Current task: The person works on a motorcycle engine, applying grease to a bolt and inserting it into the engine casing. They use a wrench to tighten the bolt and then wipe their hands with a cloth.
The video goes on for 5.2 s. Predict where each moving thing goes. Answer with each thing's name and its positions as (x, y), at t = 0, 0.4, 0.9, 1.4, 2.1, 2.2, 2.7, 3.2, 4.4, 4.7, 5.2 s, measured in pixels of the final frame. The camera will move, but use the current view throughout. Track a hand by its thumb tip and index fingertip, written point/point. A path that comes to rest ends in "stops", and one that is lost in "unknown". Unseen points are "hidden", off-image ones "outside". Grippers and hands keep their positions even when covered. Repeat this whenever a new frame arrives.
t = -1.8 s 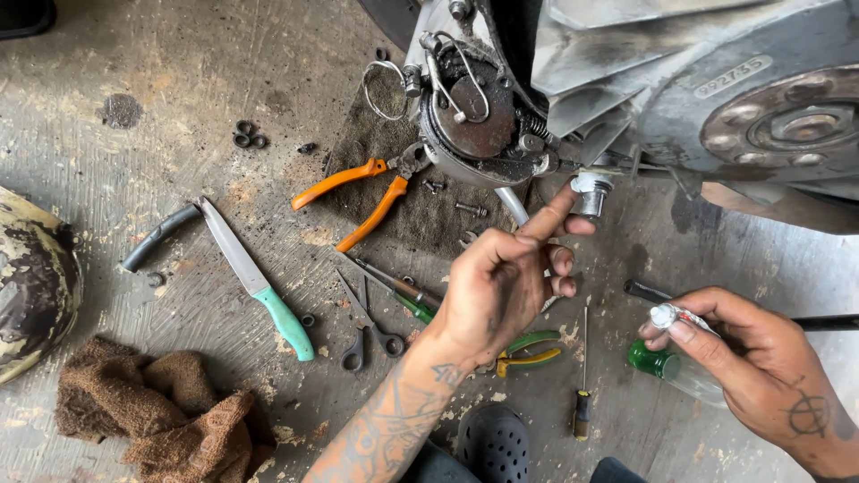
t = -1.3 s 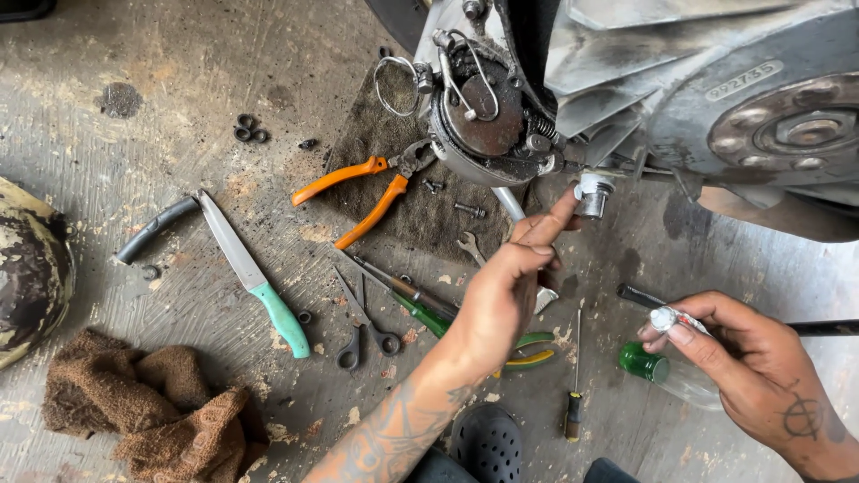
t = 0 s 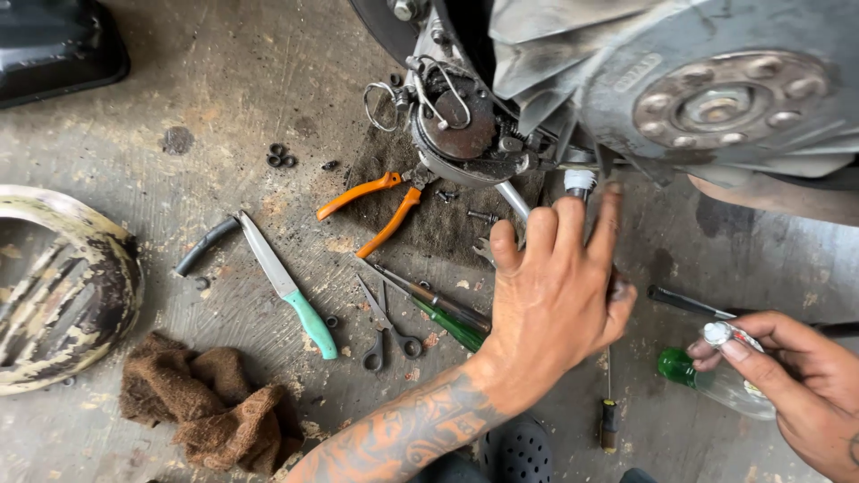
small squeeze tube of grease: (744, 352) (713, 366) (661, 336) (638, 353) (627, 361) (624, 361) (622, 361) (625, 361) (667, 324) (666, 324) (651, 317)
left hand: (628, 278)/(602, 180) (565, 299)/(594, 205) (579, 280)/(617, 194) (584, 259)/(599, 179) (594, 281)/(592, 209) (599, 273)/(595, 194) (593, 259)/(582, 191) (592, 250)/(588, 175) (669, 350)/(654, 311) (649, 338)/(649, 315) (614, 323)/(623, 312)
right hand: (738, 352)/(712, 337) (715, 354)/(691, 336) (660, 320)/(650, 310) (637, 337)/(622, 331) (624, 346)/(607, 340) (622, 346)/(606, 342) (621, 347)/(601, 341) (623, 346)/(605, 342) (655, 332)/(652, 318) (657, 331)/(656, 319) (652, 323)/(654, 318)

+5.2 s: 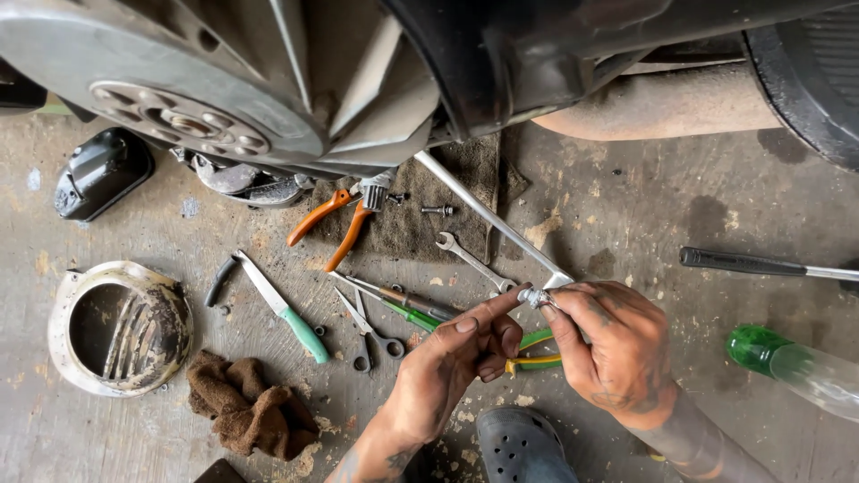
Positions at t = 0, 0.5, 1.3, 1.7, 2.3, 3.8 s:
small squeeze tube of grease: (548, 301) (599, 318) (610, 332) (613, 326) stops
left hand: (467, 318)/(524, 296) (407, 276)/(476, 251) (344, 245)/(398, 208) (335, 234)/(386, 204) (326, 245)/(373, 217) (323, 268)/(372, 200)
right hand: (550, 309)/(551, 302) (577, 319)/(569, 313) (588, 334)/(580, 333) (594, 329)/(586, 327) stops

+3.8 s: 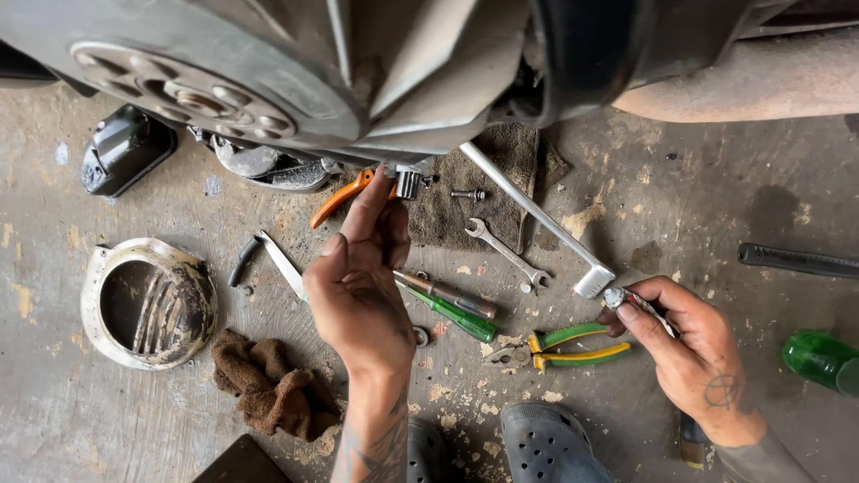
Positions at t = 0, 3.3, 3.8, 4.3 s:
small squeeze tube of grease: (648, 313) hidden (730, 328) (729, 330)
left hand: (339, 245)/(392, 171) (343, 296)/(321, 223) (345, 299)/(363, 220) (372, 240)/(394, 221)
right hand: (629, 315)/(616, 310) (728, 310)/(708, 274) (724, 307)/(713, 304) (721, 311)/(709, 306)

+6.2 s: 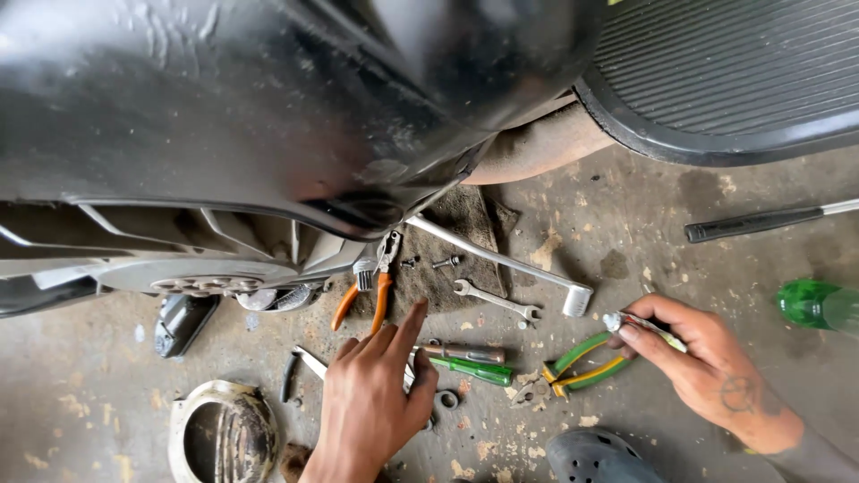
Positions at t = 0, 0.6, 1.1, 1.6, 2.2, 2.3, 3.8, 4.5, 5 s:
small squeeze tube of grease: (650, 331) (669, 333) (675, 334) (674, 337) (684, 333) (685, 333) (700, 335) stops
left hand: (419, 356)/(413, 299) (367, 336)/(347, 275) (384, 322)/(368, 273) (357, 355)/(350, 288) (337, 348)/(344, 288) (335, 346)/(347, 284) (399, 322)/(371, 265) (384, 353)/(377, 289) (358, 338)/(345, 276)
right hand: (629, 337)/(618, 341) (647, 340)/(635, 340) (655, 344)/(643, 342) (653, 345)/(640, 346) (667, 339)/(651, 341) (668, 340)/(653, 340) (679, 343)/(665, 344) (679, 341)/(663, 340) (690, 335)/(670, 334)

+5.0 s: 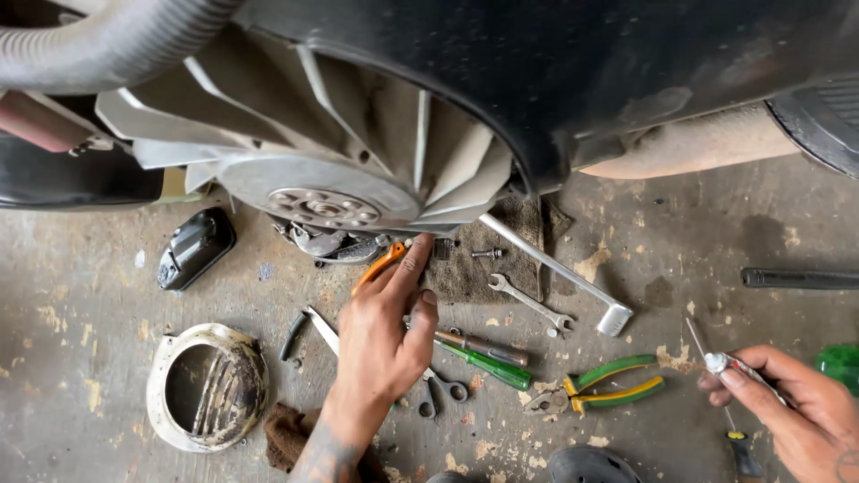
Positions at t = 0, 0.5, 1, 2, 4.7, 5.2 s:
small squeeze tube of grease: (749, 378) (757, 359) (767, 346) (835, 325) hidden hidden
left hand: (428, 301)/(425, 234) (395, 288)/(428, 224) (382, 291)/(428, 243) (402, 271)/(422, 261) (363, 314)/(384, 305) (363, 325)/(377, 284)
right hand: (740, 380)/(716, 375) (756, 355)/(735, 345) (752, 333)/(741, 333) (791, 311)/(784, 315) unknown

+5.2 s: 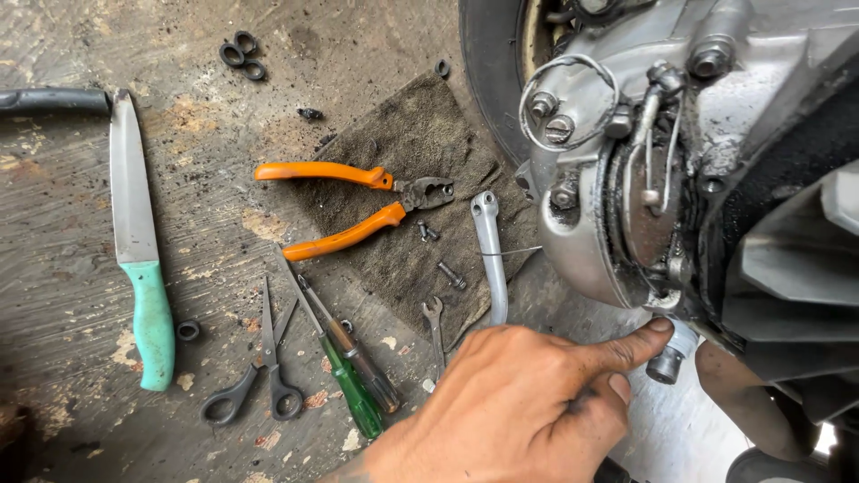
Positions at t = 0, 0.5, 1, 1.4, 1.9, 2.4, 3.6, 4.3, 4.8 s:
small squeeze tube of grease: hidden (518, 477) outside (486, 482) (490, 477) (495, 406) (489, 391) stops
brown cloth rag: (11, 429) (11, 429) (11, 429) (11, 429) (11, 429) (11, 429) outside outside (82, 405)
left hand: (597, 397)/(645, 354) (606, 405)/(657, 357) (642, 415)/(661, 354) (679, 440)/(686, 356) (629, 416)/(632, 386) outside/(404, 413) outside unknown

